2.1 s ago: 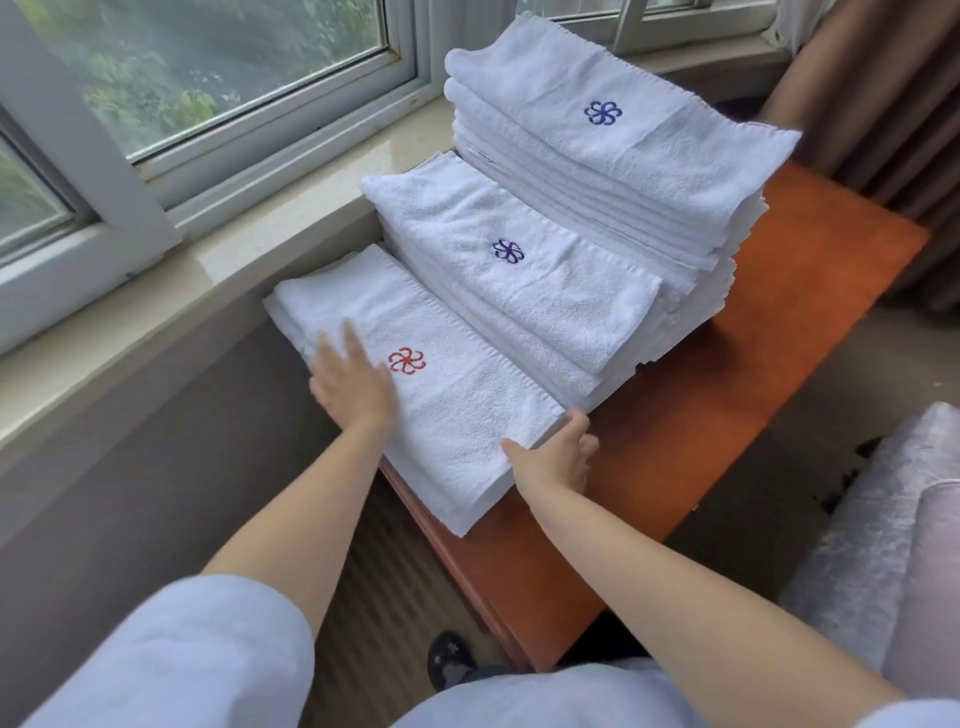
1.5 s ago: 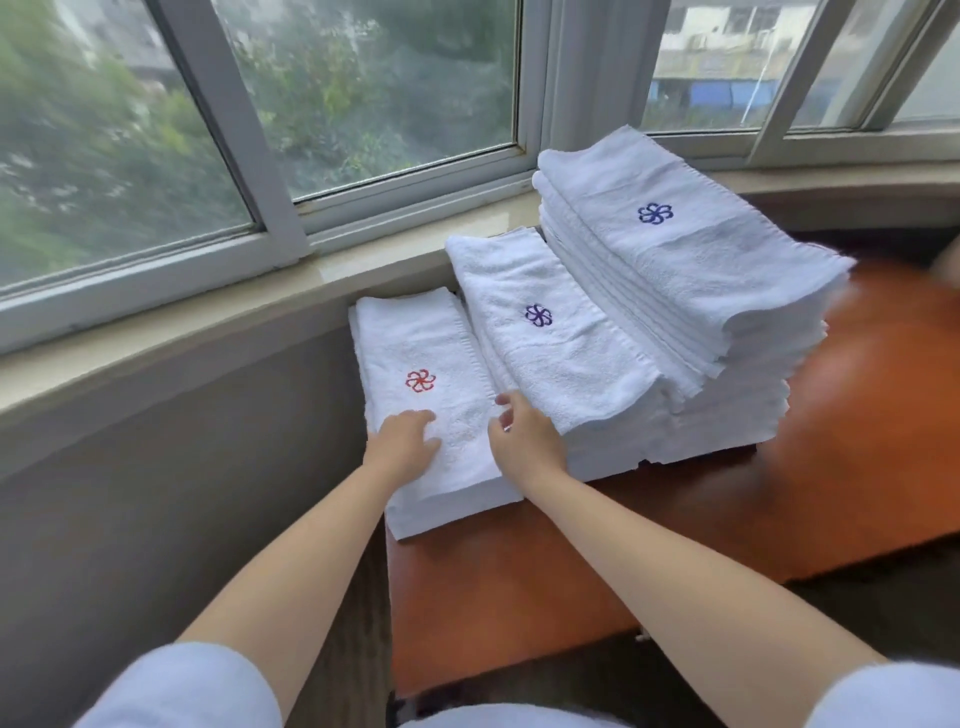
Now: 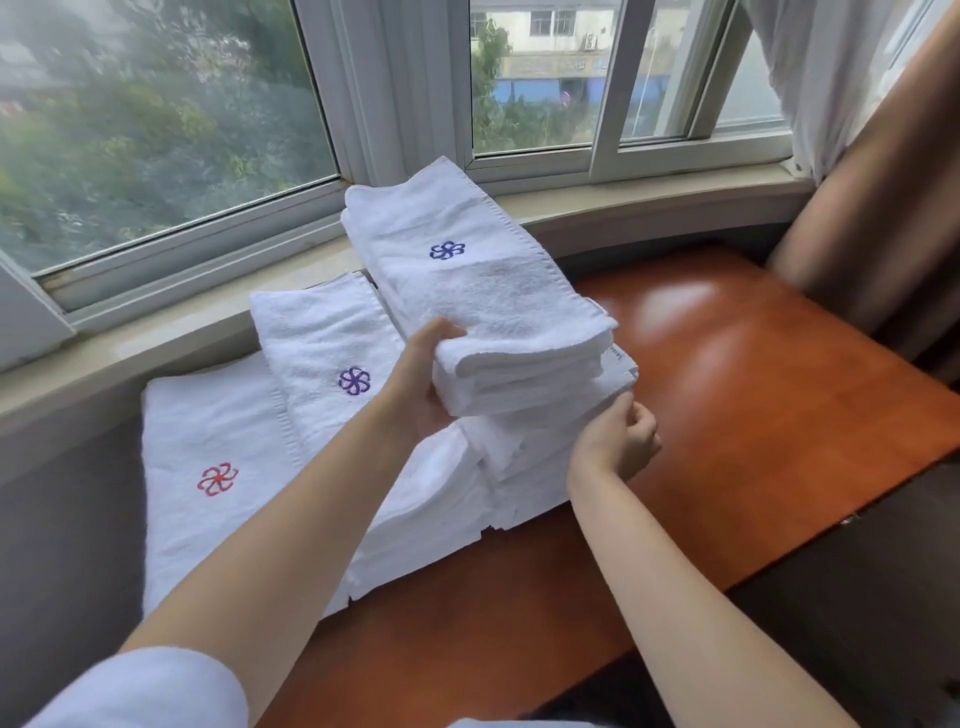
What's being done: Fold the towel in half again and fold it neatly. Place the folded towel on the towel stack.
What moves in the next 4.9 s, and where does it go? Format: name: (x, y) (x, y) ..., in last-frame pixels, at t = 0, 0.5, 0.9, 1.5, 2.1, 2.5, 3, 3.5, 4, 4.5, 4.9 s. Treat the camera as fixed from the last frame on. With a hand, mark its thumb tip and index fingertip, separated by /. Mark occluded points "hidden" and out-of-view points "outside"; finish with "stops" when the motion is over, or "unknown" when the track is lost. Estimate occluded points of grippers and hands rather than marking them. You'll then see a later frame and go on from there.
bunch of folded white towels with blue flower: (468, 285) (360, 341) (289, 381) (271, 383) (109, 418) (175, 449) (185, 454) (194, 459) (197, 447) stops
left hand: (469, 337)/(477, 348) (267, 398)/(281, 408) (138, 458)/(143, 465) (145, 459)/(150, 473) outside/(8, 548) (134, 555)/(131, 566) (179, 577)/(166, 589) (126, 564)/(132, 581) (146, 460)/(147, 418) (168, 455)/(166, 414) (311, 419)/(338, 410)
right hand: (632, 394)/(620, 402) (469, 336)/(462, 362) (365, 356)/(374, 378) (312, 322)/(381, 294) (128, 328)/(168, 292) (207, 416)/(262, 377) (241, 427)/(271, 369) (223, 469)/(224, 425) (235, 420)/(233, 388) (254, 423)/(257, 389) (454, 392)/(466, 342)

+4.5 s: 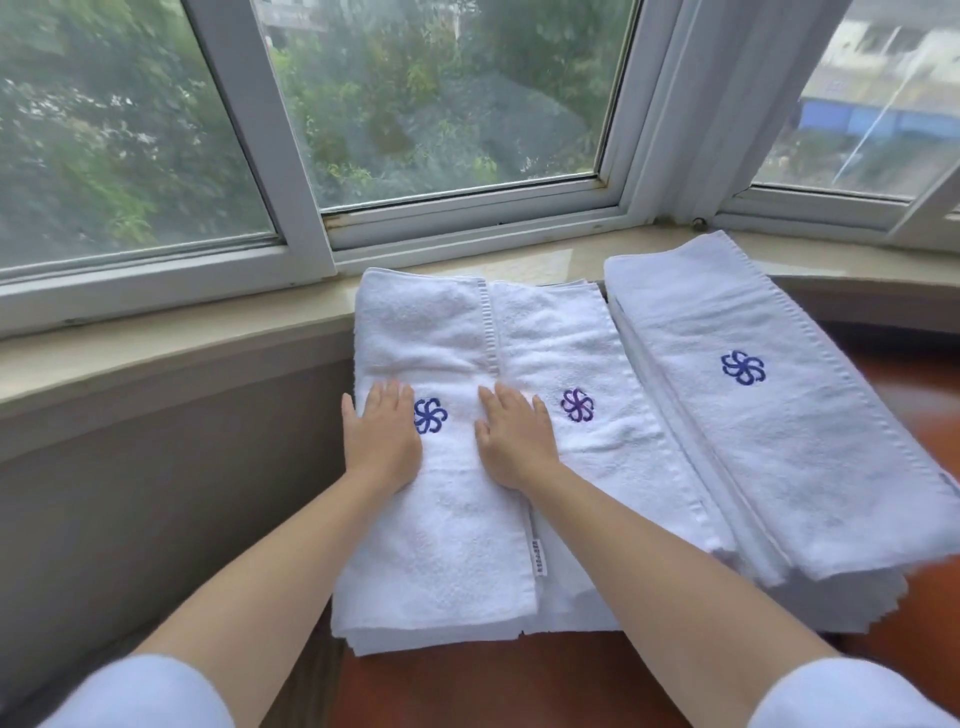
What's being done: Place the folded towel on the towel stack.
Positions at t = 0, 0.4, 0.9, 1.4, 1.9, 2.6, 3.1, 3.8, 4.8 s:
white towel with blue flower: (754, 384) (754, 384) (757, 386) (636, 383) (578, 414) (583, 416) (603, 423) (585, 418) (582, 367)
white towel with red flower: hidden hidden hidden (800, 400) (745, 391) (745, 391) (742, 417) (729, 416) (694, 420)
left hand: (397, 418)/(400, 376) (545, 437)/(567, 434) (651, 409)/(665, 429) (604, 321)/(616, 315) (518, 324)/(510, 326) (650, 459)/(641, 420) (636, 492)/(642, 476) (593, 568)/(630, 502) (536, 398)/(544, 385)
right hand: (479, 415)/(484, 379) (703, 462)/(735, 410) (740, 412)/(791, 443) (614, 423)/(683, 428) (648, 401)/(659, 378) (724, 491)/(690, 436) (745, 502)/(714, 496) (675, 545)/(680, 514) (640, 556)/(600, 484)

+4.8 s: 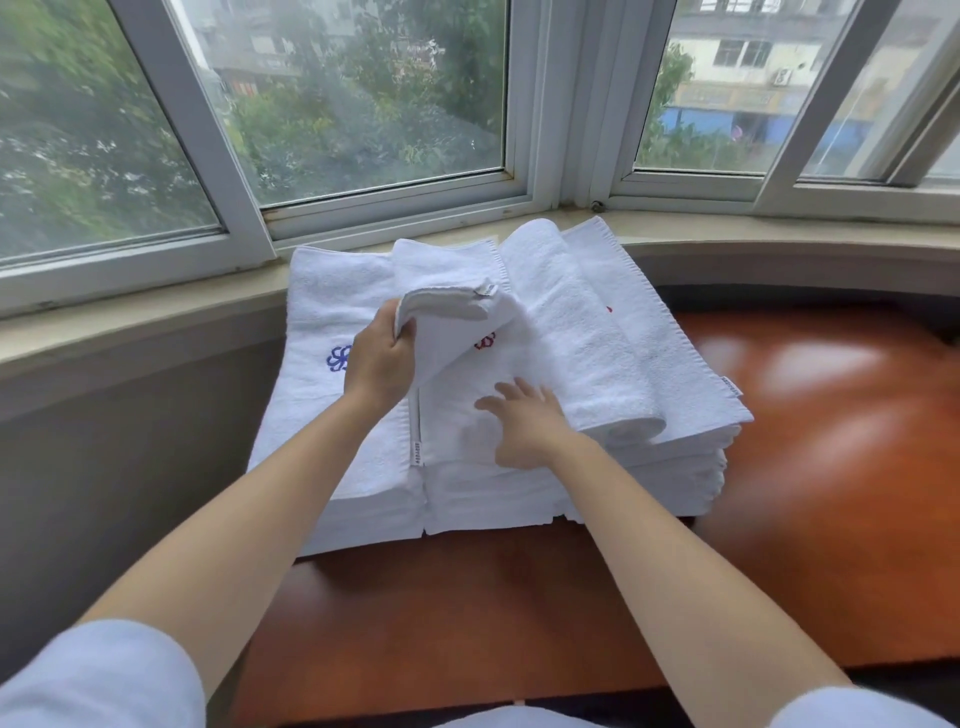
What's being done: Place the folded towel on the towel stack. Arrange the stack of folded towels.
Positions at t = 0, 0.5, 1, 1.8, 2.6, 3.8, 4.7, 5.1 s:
white towel with blue flower: (447, 297) (459, 302) (470, 340) (497, 355) (489, 360) (458, 345) (478, 359) (478, 359)
white towel with red flower: (547, 342) (547, 342) (569, 324) (589, 325) (593, 335) (593, 335) (577, 339) (581, 357)
left hand: (402, 316)/(414, 310) (412, 308)/(422, 293) (476, 406)/(506, 361) (566, 427)/(549, 413) (448, 356)/(438, 364) (434, 321)/(412, 282) (520, 293)/(521, 284) (536, 244)/(528, 247)
right hand: (504, 448)/(478, 398) (579, 419)/(552, 384) (580, 395)/(565, 379) (712, 364)/(708, 354) (529, 412)/(534, 397) (502, 397)/(517, 350) (613, 351)/(630, 328) (643, 338)/(642, 324)

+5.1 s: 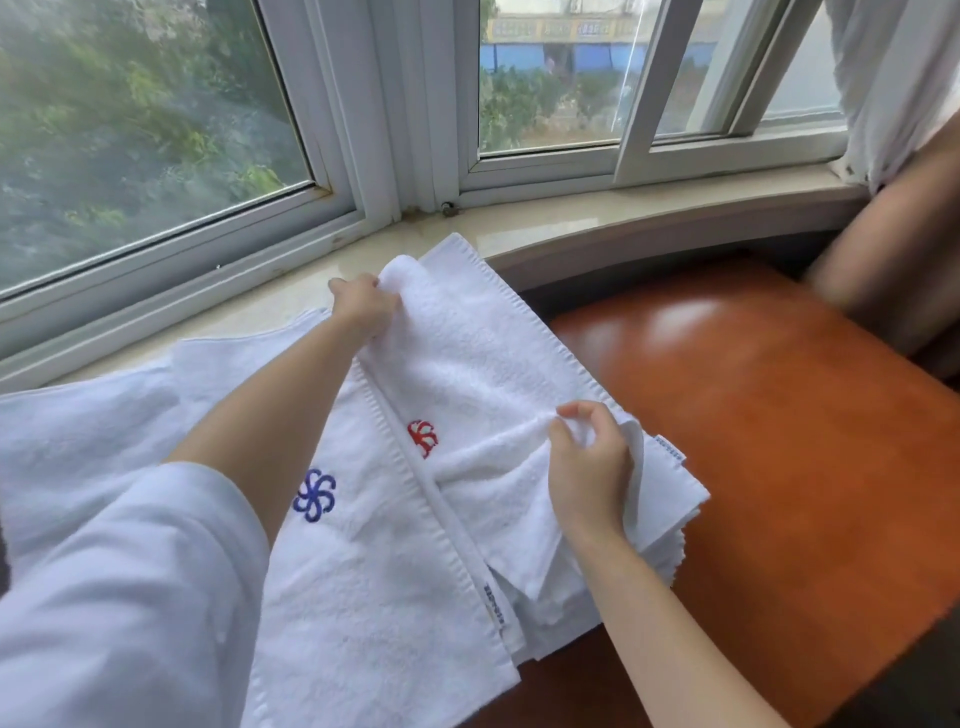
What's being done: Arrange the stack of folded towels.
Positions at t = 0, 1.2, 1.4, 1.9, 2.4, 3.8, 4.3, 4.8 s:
white towel with red flower: (480, 413) (515, 381) (510, 376) (510, 361) (511, 384) (500, 392) stops
left hand: (384, 290)/(375, 291) (400, 345)/(390, 334) (403, 344)/(385, 349) (375, 323)/(390, 315) (371, 317)/(375, 294) (421, 502)/(392, 463) (402, 490)/(398, 460) (457, 438)/(439, 405)
right hand: (558, 423)/(553, 411) (569, 508)/(646, 460) (601, 487)/(644, 454) (636, 451)/(657, 418) (580, 543)/(600, 525) (498, 526)/(492, 455) (520, 443)/(515, 402) (539, 430)/(535, 381)

